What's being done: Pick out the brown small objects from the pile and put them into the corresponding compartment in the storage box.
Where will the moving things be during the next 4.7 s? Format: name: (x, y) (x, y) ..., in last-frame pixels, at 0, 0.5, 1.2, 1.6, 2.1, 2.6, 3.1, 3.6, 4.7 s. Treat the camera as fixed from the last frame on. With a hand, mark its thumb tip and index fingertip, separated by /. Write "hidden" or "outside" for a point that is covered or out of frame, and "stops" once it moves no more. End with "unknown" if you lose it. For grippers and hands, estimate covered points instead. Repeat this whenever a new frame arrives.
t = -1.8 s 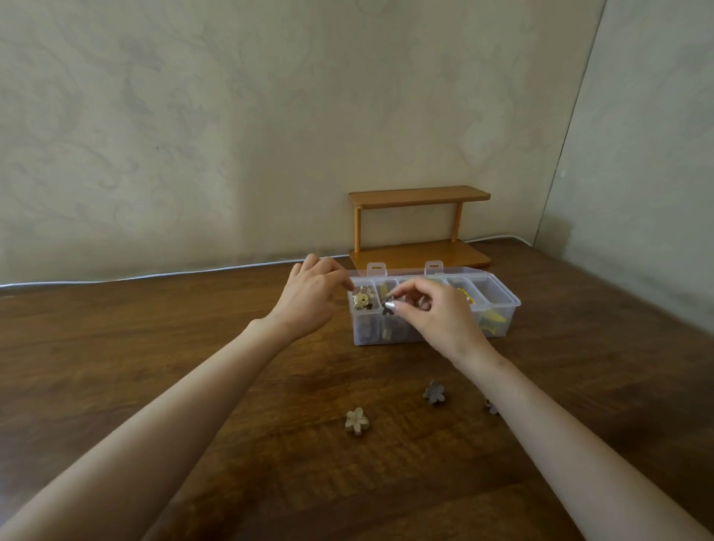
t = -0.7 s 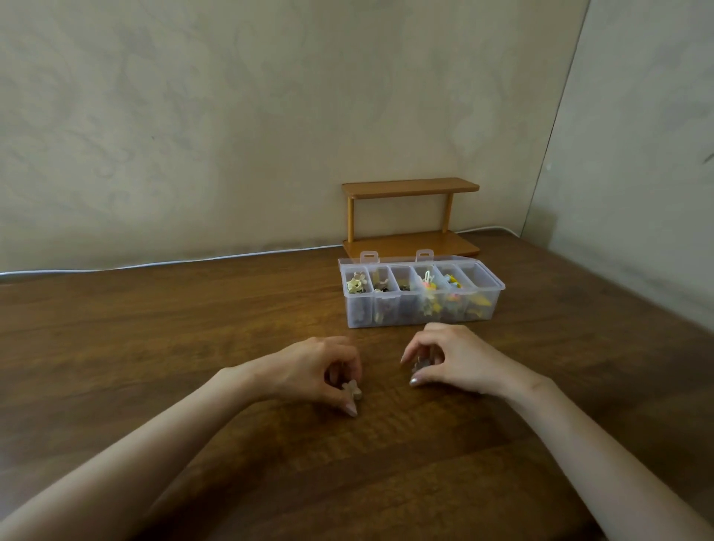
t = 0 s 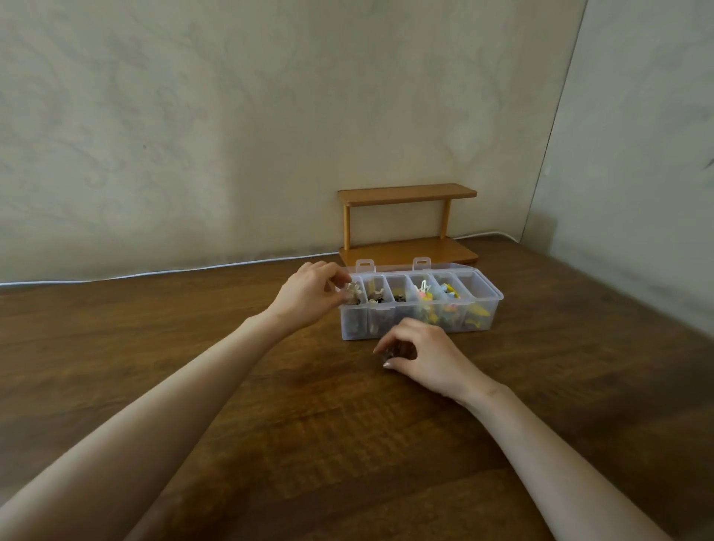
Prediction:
grey-brown flower hair clip: (389, 356) (388, 358) (387, 357) (387, 357) (378, 308) (354, 292) (350, 295) (352, 291) hidden
left hand: (350, 293)/(350, 281) (331, 291)/(355, 298) (337, 291)/(358, 292) (336, 294)/(358, 292) (314, 281)/(330, 270) (311, 281)/(324, 277) (317, 282)/(329, 280) (326, 302)/(350, 281) (337, 300)/(352, 275)
right hand: (381, 362)/(373, 350) (385, 361)/(371, 353) (382, 362)/(371, 351) (381, 363)/(381, 354) (376, 311)/(373, 298) (354, 293)/(346, 282) (357, 285)/(345, 279) (373, 286)/(358, 294) (420, 299)/(401, 299)

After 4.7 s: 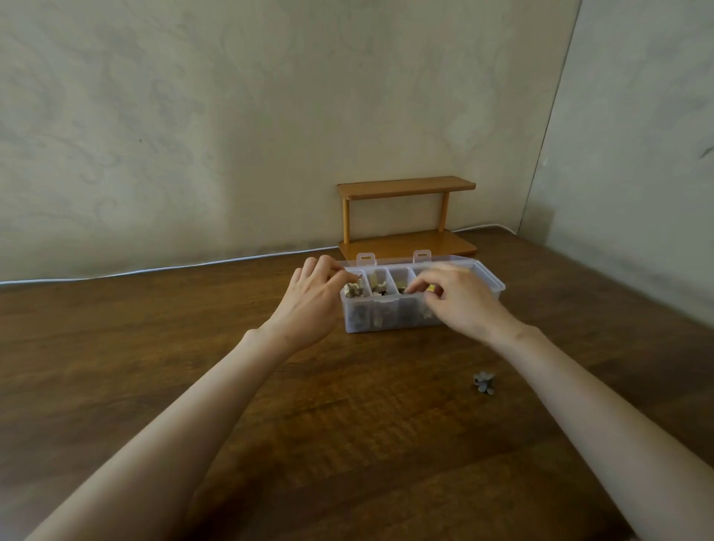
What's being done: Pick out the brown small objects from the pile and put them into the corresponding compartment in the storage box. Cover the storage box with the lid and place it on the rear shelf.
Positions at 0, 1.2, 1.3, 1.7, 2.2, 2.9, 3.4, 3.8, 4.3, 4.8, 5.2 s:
grey-brown flower hair clip: (483, 383) (379, 275) (373, 276) (367, 281) (367, 278) (356, 282) (356, 285) hidden hidden hidden hidden
left hand: (341, 293)/(356, 268) (346, 285)/(350, 275) (345, 279)/(348, 276) (367, 278)/(348, 283) (356, 269)/(344, 268) (341, 270)/(341, 272) (337, 273)/(347, 273) (330, 279)/(354, 278) (332, 288)/(358, 277) (373, 287)/(363, 277) (364, 284)/(365, 261)
right hand: (423, 290)/(405, 291) (377, 274)/(371, 263) (373, 276)/(365, 266) (373, 274)/(358, 273) (375, 273)/(369, 256) (361, 286)/(357, 266) (370, 275)/(361, 271) (382, 276)/(358, 272) (403, 261)/(387, 262) (488, 264)/(477, 258) (492, 277)/(483, 257)

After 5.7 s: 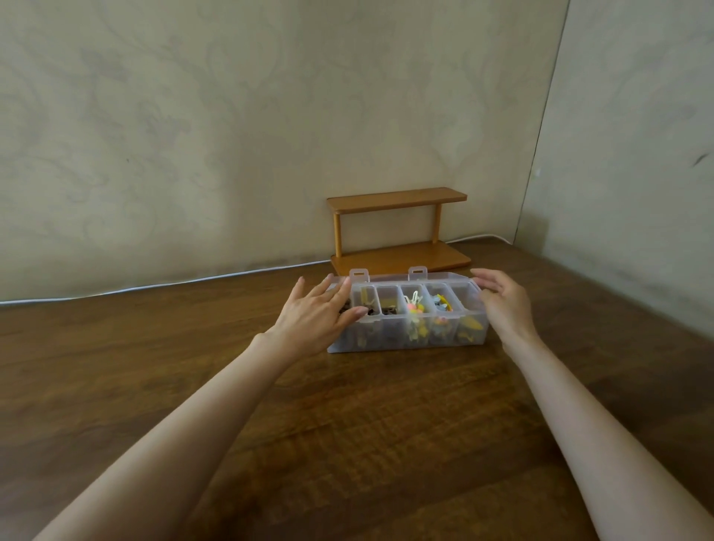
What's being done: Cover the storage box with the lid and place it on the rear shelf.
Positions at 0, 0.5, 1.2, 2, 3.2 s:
clear plastic storage box with hinged lid: (407, 317) (407, 318) (405, 317) (406, 318) (404, 289)
left hand: (361, 311)/(351, 278) (359, 298)/(339, 262) (314, 292)/(326, 270) (327, 296)/(333, 280) (392, 295)/(372, 252)
right hand: (481, 287)/(475, 269) (482, 288)/(476, 270) (487, 278)/(475, 257) (478, 290)/(461, 277) (418, 264)/(421, 251)

